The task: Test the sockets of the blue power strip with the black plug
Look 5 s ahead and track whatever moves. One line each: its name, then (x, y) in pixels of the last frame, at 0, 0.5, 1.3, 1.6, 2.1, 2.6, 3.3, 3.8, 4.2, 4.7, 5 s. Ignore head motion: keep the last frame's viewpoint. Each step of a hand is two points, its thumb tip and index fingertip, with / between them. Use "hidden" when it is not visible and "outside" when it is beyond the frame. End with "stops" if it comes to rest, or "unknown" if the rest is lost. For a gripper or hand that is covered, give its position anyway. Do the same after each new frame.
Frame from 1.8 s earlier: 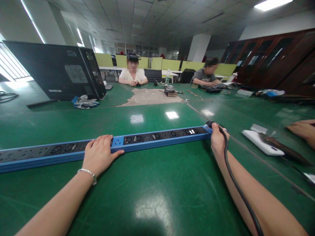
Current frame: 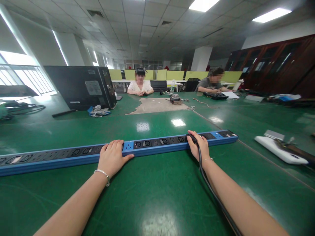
black plug with cord: (191, 137) (191, 137) (191, 137) (191, 137) (172, 135) (161, 137) (158, 141) stops
left hand: (132, 154)/(124, 142) (132, 154)/(124, 142) (132, 154)/(123, 142) (132, 154)/(123, 142) (132, 154)/(124, 142) (133, 154)/(125, 142) (133, 154)/(125, 142) (136, 153)/(134, 141) (155, 145)/(161, 138) stops
right hand: (189, 137)/(188, 132) (188, 138)/(187, 133) (188, 136)/(186, 134) (188, 135)/(186, 134) (171, 134)/(169, 131) (156, 136)/(156, 135) (154, 142)/(157, 136) (156, 153)/(158, 137) (161, 157)/(159, 141) (166, 152)/(160, 142) (168, 151)/(160, 142)

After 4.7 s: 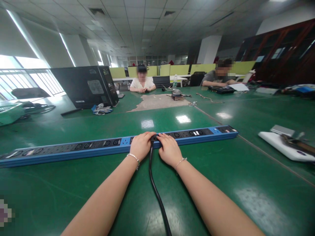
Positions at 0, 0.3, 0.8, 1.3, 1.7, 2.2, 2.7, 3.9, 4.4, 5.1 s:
black plug with cord: (153, 138) (154, 138) (150, 129) (118, 137) (126, 142) (125, 140) (125, 141) (94, 142) (94, 144) (95, 144)
left hand: (150, 139)/(155, 134) (152, 139)/(156, 134) (152, 130)/(152, 124) (120, 138)/(120, 131) (128, 141)/(129, 134) (127, 142)/(129, 136) (128, 143)/(128, 136) (98, 143)/(100, 137) (100, 145)/(99, 139) (97, 146)/(99, 140)

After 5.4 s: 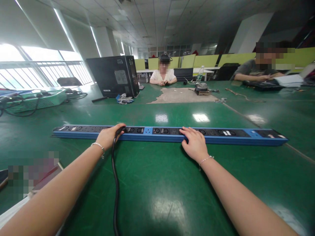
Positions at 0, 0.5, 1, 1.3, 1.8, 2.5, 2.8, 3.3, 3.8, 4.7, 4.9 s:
black plug with cord: (121, 130) (117, 119) (146, 127) (146, 128) (148, 130) (148, 129) (148, 129) (141, 124) (165, 125) (177, 129) (176, 130)
left hand: (124, 132)/(125, 126) (119, 122)/(119, 115) (148, 129)/(149, 124) (149, 130)/(150, 125) (150, 131)/(152, 127) (151, 133)/(151, 126) (150, 132)/(150, 125) (144, 125)/(142, 120) (167, 128)/(166, 124) (180, 131)/(176, 127) (180, 132)/(176, 128)

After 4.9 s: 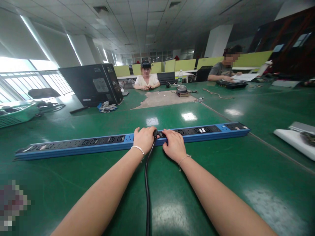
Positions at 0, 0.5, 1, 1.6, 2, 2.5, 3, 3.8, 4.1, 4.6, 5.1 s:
black plug with cord: (156, 134) (155, 134) (156, 135) (157, 135) (158, 134) (158, 134) (157, 134) (157, 133) (166, 123) (195, 128) (194, 130)
left hand: (160, 135)/(157, 131) (138, 143)/(132, 131) (140, 143)/(133, 133) (145, 143)/(140, 132) (144, 143)/(141, 132) (144, 143)/(143, 133) stops
right hand: (166, 142)/(162, 132) (161, 142)/(158, 128) (153, 133)/(151, 131) (153, 133)/(153, 129) (154, 133)/(155, 128) (154, 133)/(156, 127) (153, 133)/(153, 129) (153, 132)/(155, 129) (162, 124)/(162, 120) (192, 126)/(193, 127) (189, 130)/(192, 127)

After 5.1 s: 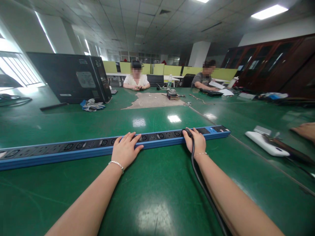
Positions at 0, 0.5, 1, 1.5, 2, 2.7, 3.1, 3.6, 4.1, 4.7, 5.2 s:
black plug with cord: (188, 132) (187, 132) (188, 133) (187, 133) (189, 132) (210, 127) (209, 127) (209, 129) (210, 129) (209, 129) (217, 127)
right hand: (184, 132)/(186, 129) (184, 133)/(186, 130) (186, 133)/(183, 128) (185, 133)/(183, 128) (189, 130)/(188, 125) (211, 126)/(209, 124) (208, 126)/(206, 124) (207, 130)/(205, 126) (207, 130)/(205, 126) (208, 128)/(206, 127) (220, 126)/(216, 125)

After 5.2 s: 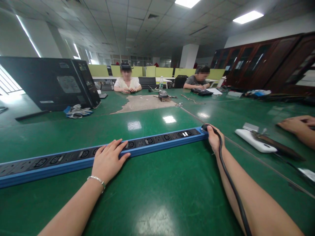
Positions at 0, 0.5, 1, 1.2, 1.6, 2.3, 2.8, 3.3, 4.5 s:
right hand: (209, 126)/(206, 126) (205, 128)/(202, 127) (204, 130)/(203, 127) (204, 130)/(203, 127) (220, 127)/(217, 124) (202, 127)/(205, 130) (201, 127)/(204, 130) (200, 126)/(204, 129) (201, 127)/(205, 132)

